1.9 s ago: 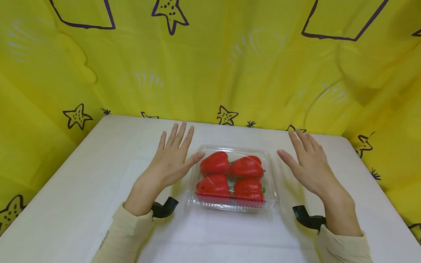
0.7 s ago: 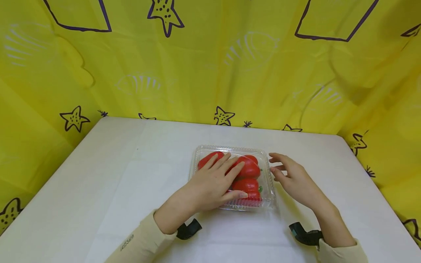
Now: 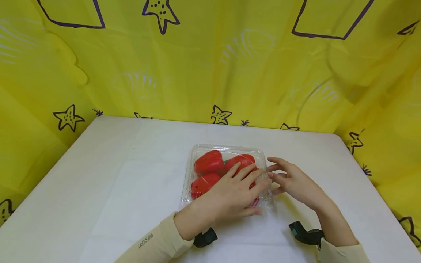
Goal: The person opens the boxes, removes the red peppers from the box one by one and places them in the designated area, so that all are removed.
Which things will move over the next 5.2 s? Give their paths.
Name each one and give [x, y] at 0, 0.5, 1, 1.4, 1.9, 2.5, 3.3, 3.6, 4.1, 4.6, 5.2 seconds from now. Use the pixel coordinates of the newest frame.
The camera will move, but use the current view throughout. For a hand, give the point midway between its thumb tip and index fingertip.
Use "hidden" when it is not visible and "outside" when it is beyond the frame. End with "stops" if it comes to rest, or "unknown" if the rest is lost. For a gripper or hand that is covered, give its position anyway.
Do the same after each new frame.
clear plastic clamshell box: [226, 178] [225, 175] [225, 174] [224, 173] [221, 171] stops
left hand: [270, 198] [270, 203] [271, 203] [273, 200] [266, 196] [270, 193] [272, 191] [272, 190] [256, 177] [225, 172] [204, 173]
right hand: [270, 166] [269, 169] [268, 171] [269, 176] [267, 178] [267, 180] [266, 177] [266, 174] [267, 170] [263, 175] [262, 176]

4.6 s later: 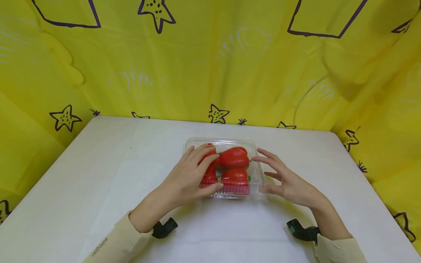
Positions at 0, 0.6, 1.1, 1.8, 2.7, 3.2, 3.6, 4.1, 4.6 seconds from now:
left hand: [223, 171] [201, 172] [197, 172] [200, 174] [200, 173] [200, 171] [199, 173] [191, 166] [194, 173]
right hand: [260, 174] [260, 174] [260, 174] [260, 173] [260, 171] [261, 171] [262, 170] [264, 168] [266, 159]

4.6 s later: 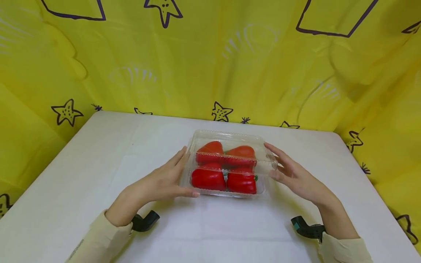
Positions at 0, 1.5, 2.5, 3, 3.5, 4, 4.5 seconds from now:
clear plastic clamshell box: [228, 164] [227, 164] [228, 171] [229, 173] [230, 167] [228, 167] [226, 167]
left hand: [198, 171] [200, 176] [201, 184] unknown
right hand: [270, 159] [275, 140] [270, 148] [270, 152] [269, 150] [265, 152] [265, 151]

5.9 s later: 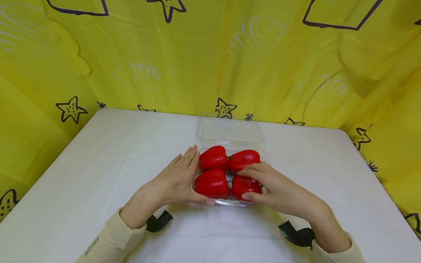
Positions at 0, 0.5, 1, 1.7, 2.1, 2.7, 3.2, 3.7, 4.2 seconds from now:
red bell pepper: [246, 187] [247, 187] [247, 186] [247, 185] [247, 185] [250, 184] [252, 182] [257, 180] [265, 173]
right hand: [244, 187] [239, 189] [239, 189] [245, 184] [245, 182] [248, 184] [251, 176] [254, 171] [262, 167]

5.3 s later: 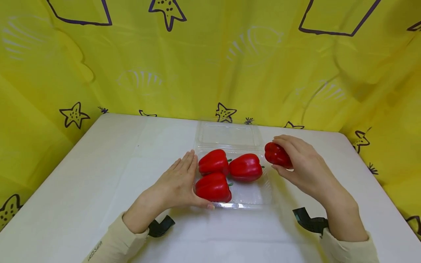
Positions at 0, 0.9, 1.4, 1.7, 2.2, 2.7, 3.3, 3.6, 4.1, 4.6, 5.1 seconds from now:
red bell pepper: [280, 155] [294, 150] stops
right hand: [278, 156] [290, 151] [292, 154] [290, 155] [291, 153] [292, 151] [286, 148] [277, 149] [260, 159] [248, 169] [244, 173]

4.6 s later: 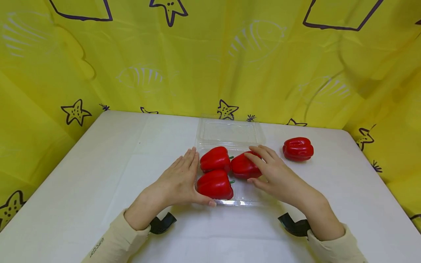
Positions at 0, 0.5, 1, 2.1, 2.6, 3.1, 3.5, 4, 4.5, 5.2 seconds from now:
red bell pepper: [247, 165] [246, 166] [246, 166] [248, 166] [253, 161] [270, 149] [286, 144] [303, 139] [313, 138] [325, 139]
right hand: [250, 167] [246, 171] [244, 169] [247, 169] [253, 162] [272, 150] [288, 145] [304, 140] [316, 137] [329, 139]

